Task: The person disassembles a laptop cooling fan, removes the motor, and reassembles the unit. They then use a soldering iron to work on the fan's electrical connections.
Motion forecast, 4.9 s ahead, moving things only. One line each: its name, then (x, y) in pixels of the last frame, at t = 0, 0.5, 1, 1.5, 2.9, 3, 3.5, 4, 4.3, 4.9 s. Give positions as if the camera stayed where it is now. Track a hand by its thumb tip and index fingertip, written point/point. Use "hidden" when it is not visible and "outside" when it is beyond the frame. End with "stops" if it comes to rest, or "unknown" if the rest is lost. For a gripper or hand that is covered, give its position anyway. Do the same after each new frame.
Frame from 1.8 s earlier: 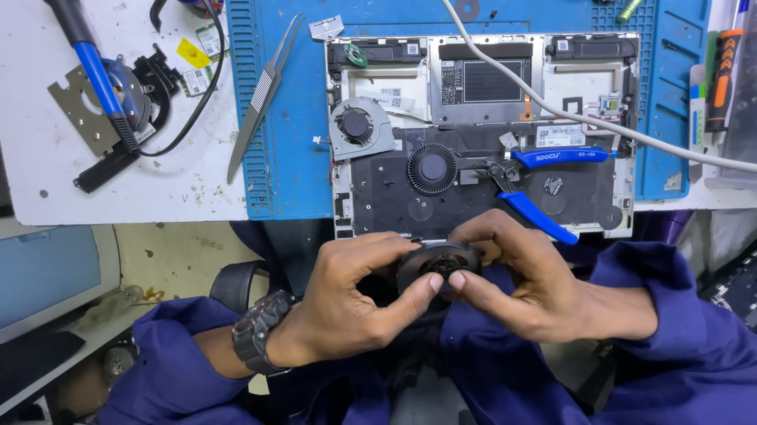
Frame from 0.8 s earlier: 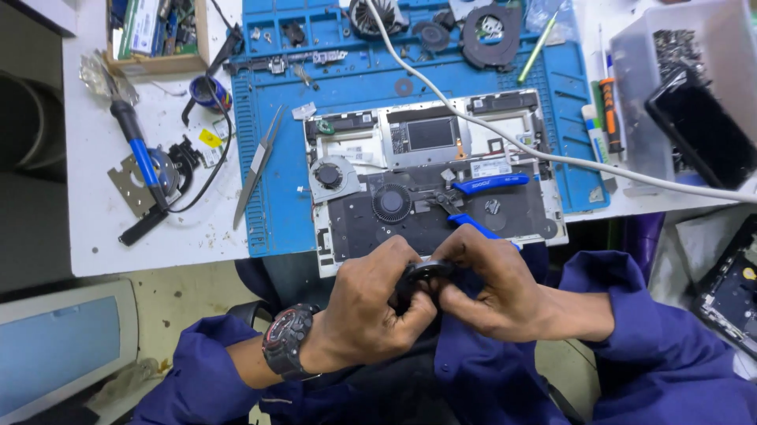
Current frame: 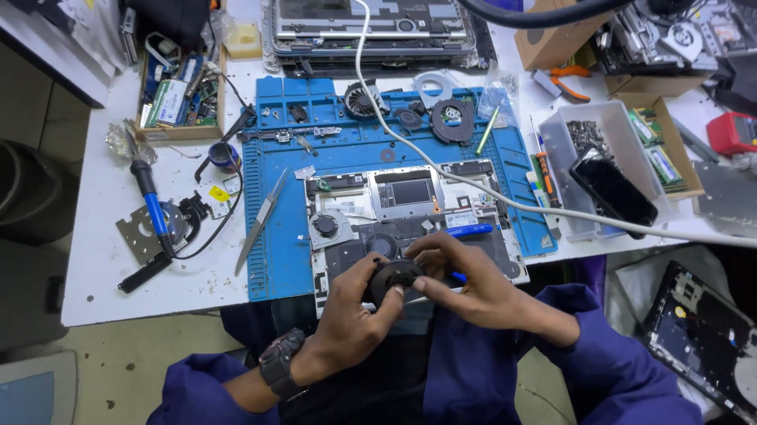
black fan housing: (396, 281) (405, 272) (406, 278) (393, 254) (398, 256) (397, 255) (393, 254) (399, 253) (403, 254) (414, 263)
round black fan impeller: (408, 119) (406, 116) (434, 149) (476, 199) (391, 252) (389, 252) (385, 252) (387, 251) (390, 252) hidden
left hand: (401, 288)/(394, 290) (410, 279)/(408, 276) (409, 284)/(410, 281) (393, 273)/(399, 245) (390, 269)/(404, 244) (387, 267)/(404, 244) (381, 265)/(401, 238) (386, 274)/(398, 241) (393, 283)/(398, 239) (403, 298)/(405, 251)
right hand: (418, 280)/(410, 258) (421, 125)/(407, 130) (404, 128)/(414, 124) (468, 192)/(459, 184) (405, 280)/(406, 253) (404, 278)/(406, 254) (409, 271)/(402, 245) (413, 273)/(408, 247) (414, 275)/(417, 253) (434, 263)/(434, 262)

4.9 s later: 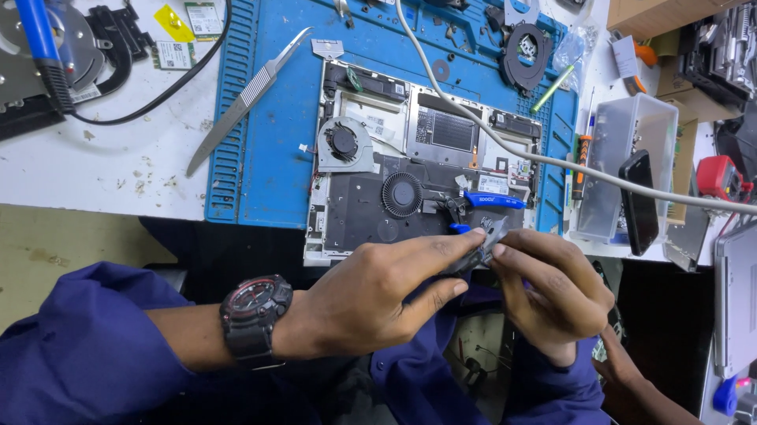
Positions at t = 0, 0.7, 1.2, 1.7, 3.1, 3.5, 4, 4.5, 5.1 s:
black fan housing: (478, 248) (492, 276) (448, 264) (447, 254) (456, 240) (457, 240) (452, 255) (451, 267) (467, 255)
round black fan impeller: hidden hidden (449, 267) (448, 255) (460, 237) (460, 237) (453, 256) (452, 269) (466, 256)
left hand: (460, 292)/(482, 235) (460, 313)/(491, 259) (448, 280)/(467, 254) (449, 269)/(456, 249) (438, 220)/(461, 226) (439, 221)/(460, 231) (453, 271)/(468, 242) (443, 277)/(451, 263) (458, 281)/(476, 242)
right hand: (494, 251)/(499, 252) (492, 273)/(515, 252) (460, 274)/(479, 242) (455, 274)/(481, 231) (467, 272)/(487, 239) (470, 267)/(496, 243) (461, 264)/(464, 234) (466, 276)/(473, 256) (473, 256)/(478, 228)

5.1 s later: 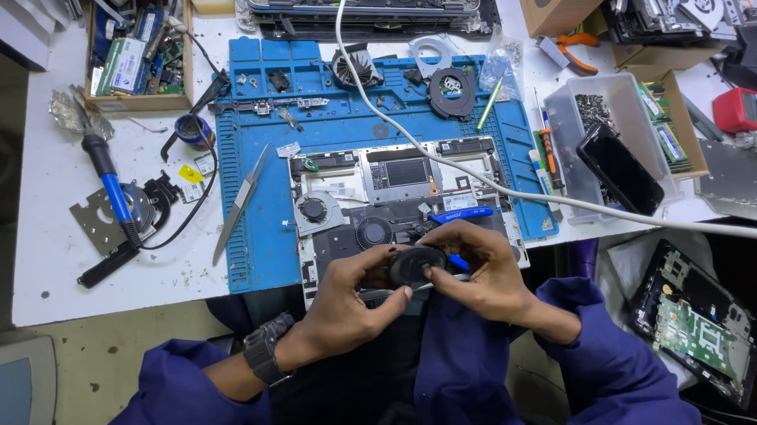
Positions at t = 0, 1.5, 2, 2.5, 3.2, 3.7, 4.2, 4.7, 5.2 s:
black fan housing: (416, 266) (389, 245) (388, 234) (392, 238) (395, 237) stops
round black fan impeller: (416, 267) (388, 242) (388, 230) (394, 234) (395, 235) (401, 236) stops
grey metal fan cover plate: (431, 54) (431, 54) (419, 52) outside (434, 228) (417, 240) (412, 237) (407, 239) (402, 240)
left hand: (411, 289)/(420, 253) (389, 252)/(392, 235) (376, 243)/(388, 220) (382, 246)/(393, 229) (385, 250)/(397, 224) (385, 249)/(399, 225) (385, 247)/(399, 223) (374, 241)/(399, 223) (372, 242)/(399, 223)
right hand: (426, 266)/(421, 242) (444, 113)/(446, 100) (414, 58)/(429, 54) (458, 15)/(455, 26) (449, 245)/(442, 226) (436, 256)/(432, 214) (423, 270)/(431, 206) (407, 264)/(427, 209) (402, 265)/(422, 212)

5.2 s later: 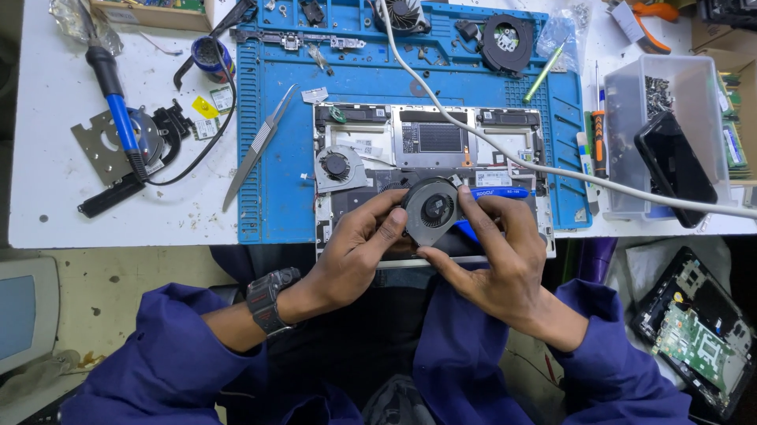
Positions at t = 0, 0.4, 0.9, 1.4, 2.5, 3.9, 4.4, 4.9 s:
left hand: (401, 210)/(432, 193) (406, 217)/(426, 194) (413, 221)/(432, 195) (414, 221)/(431, 195) (426, 231)/(438, 198) (423, 232)/(437, 203) (411, 220)/(435, 203) (407, 218)/(434, 201)
right hand: (427, 238)/(460, 184) (423, 238)/(461, 184) (444, 243)/(479, 195) (430, 245)/(450, 214) (464, 239)/(448, 235) (459, 236)/(445, 234) (458, 238)/(442, 234) (450, 233)/(443, 235)

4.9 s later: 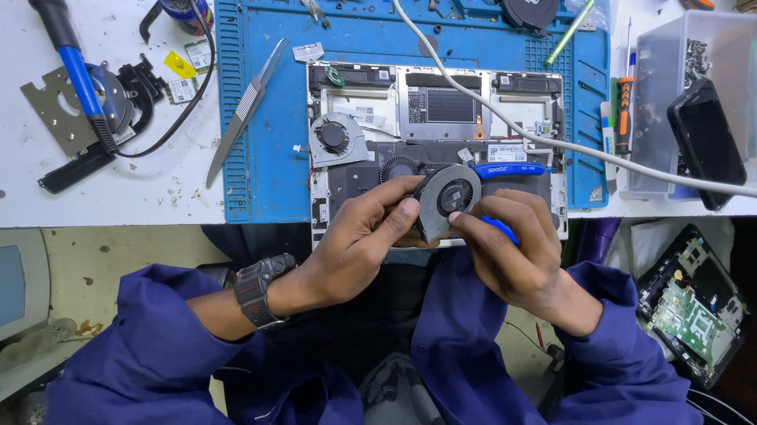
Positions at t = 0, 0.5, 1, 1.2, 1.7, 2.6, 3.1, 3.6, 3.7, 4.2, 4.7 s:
black fan housing: (448, 199) (447, 197) (448, 201) (448, 200) (446, 201) (439, 218) (439, 219) (453, 223) (452, 226) (448, 243) (439, 235)
round black fan impeller: (454, 197) (453, 196) (454, 198) (453, 199) (453, 201) (442, 219) (444, 221) (457, 225) (456, 229) (450, 245) (441, 233)
grey metal fan cover plate: (451, 199) (450, 199) (450, 201) (450, 201) (449, 202) (442, 219) (442, 221) (455, 226) (454, 229) (449, 246) (439, 237)
left hand: (415, 198)/(446, 178) (415, 196)/(446, 177) (434, 228)/(446, 180) (433, 226)/(446, 182) (430, 228)/(445, 179) (422, 243)/(444, 188) (417, 238)/(448, 188) (430, 241)/(453, 207) (432, 241)/(452, 214) (438, 237)/(445, 222) (426, 217)/(419, 219)
right hand: (462, 215)/(454, 216) (459, 218)/(454, 217) (460, 220)/(456, 222) (459, 221)/(454, 224) (452, 230)/(457, 221) (450, 250)/(459, 197) (444, 247)/(453, 199) (481, 217)/(471, 196) (479, 219)/(471, 203) (466, 235)/(455, 219) (466, 237)/(452, 232)

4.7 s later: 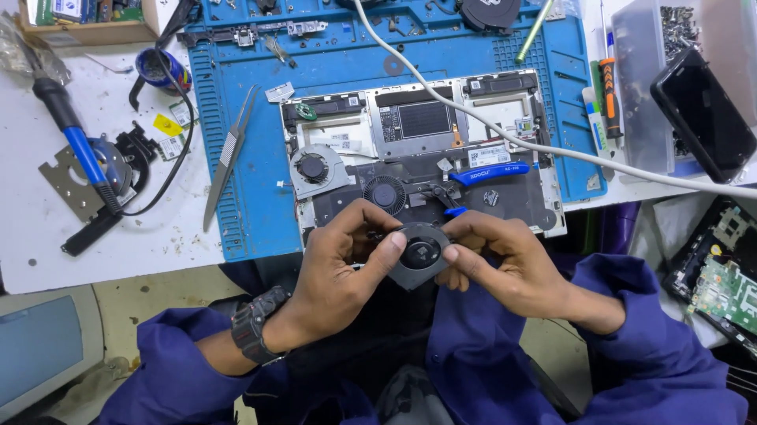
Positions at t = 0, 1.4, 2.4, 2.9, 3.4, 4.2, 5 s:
black fan housing: (420, 254) (412, 311) (411, 304) (412, 303) (392, 276) (359, 237) (348, 236)
round black fan impeller: (421, 251) (412, 308) (412, 305) (412, 303) (393, 275) (358, 235) (348, 235)
grey metal fan cover plate: (420, 255) (414, 312) (413, 305) (413, 304) (393, 278) (359, 238) (349, 237)
blue and black soldering iron: (82, 149) (82, 149) (72, 116) (189, 148) (581, 152) (485, 214) (464, 209)
left hand: (401, 239)/(398, 240) (394, 307)/(409, 278) (397, 317)/(416, 290) (397, 308)/(412, 286) (376, 281)/(389, 248) (342, 236)/(354, 205) (332, 237)/(344, 200)
right hand: (447, 253)/(435, 248) (403, 257)/(389, 239) (109, 140)/(61, 140) (167, 149)/(155, 133) (527, 143)/(525, 135) (471, 220)/(475, 202) (449, 218)/(439, 195)

